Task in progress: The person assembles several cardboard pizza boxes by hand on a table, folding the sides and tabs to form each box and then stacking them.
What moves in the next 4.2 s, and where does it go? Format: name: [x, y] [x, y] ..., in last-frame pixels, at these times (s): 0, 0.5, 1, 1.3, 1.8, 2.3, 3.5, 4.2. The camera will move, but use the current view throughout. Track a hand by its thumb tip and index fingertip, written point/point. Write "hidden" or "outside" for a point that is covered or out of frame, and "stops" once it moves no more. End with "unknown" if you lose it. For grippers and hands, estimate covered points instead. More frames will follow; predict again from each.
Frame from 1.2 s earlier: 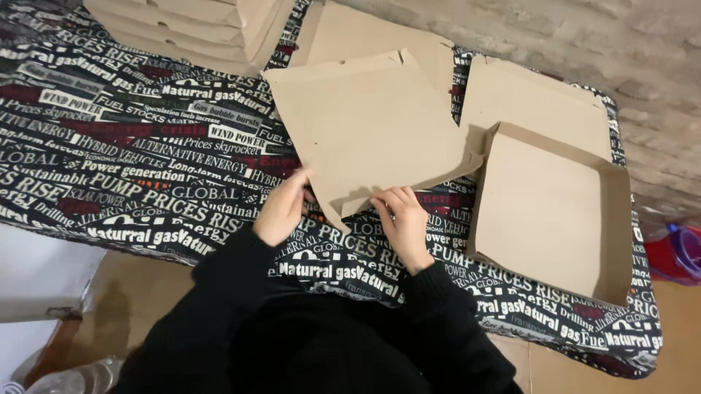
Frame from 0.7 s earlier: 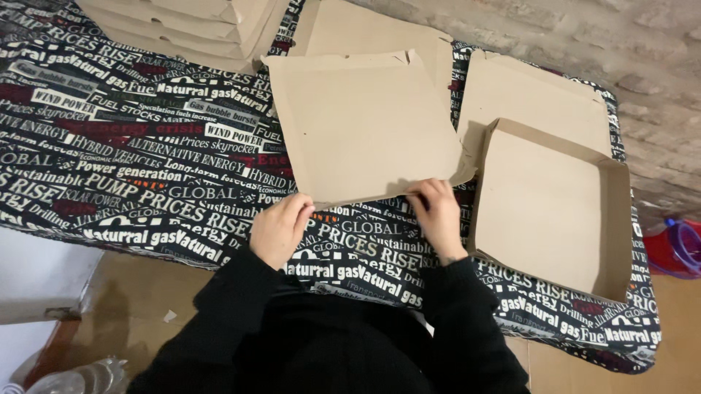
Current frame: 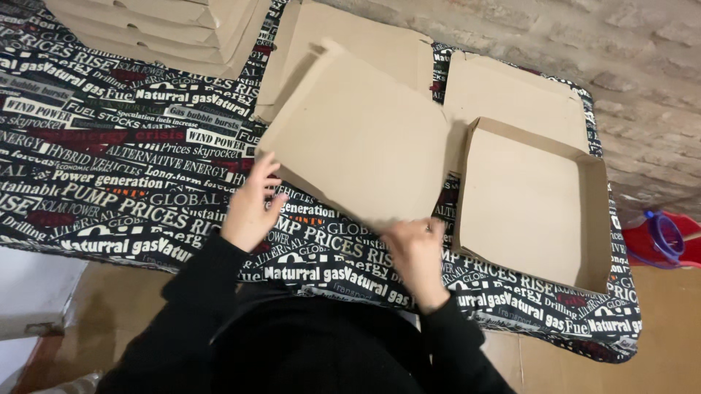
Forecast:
brown cardboard pizza box blank: [359, 140] [342, 156] [340, 153] [345, 150] [343, 146] [352, 149] [332, 157] [340, 154]
left hand: [281, 195]/[274, 157] [298, 256]/[299, 242] [290, 257]/[291, 258] [291, 259]/[292, 258] [313, 237]/[308, 240] [293, 232]/[289, 227] [305, 267]/[306, 270] [311, 253]/[303, 254]
right hand: [380, 234]/[380, 234] [318, 277]/[315, 246] [324, 237]/[328, 242] [328, 232]/[333, 238] [338, 240]/[338, 237] [409, 216]/[409, 216] [333, 257]/[338, 251] [356, 248]/[355, 230]

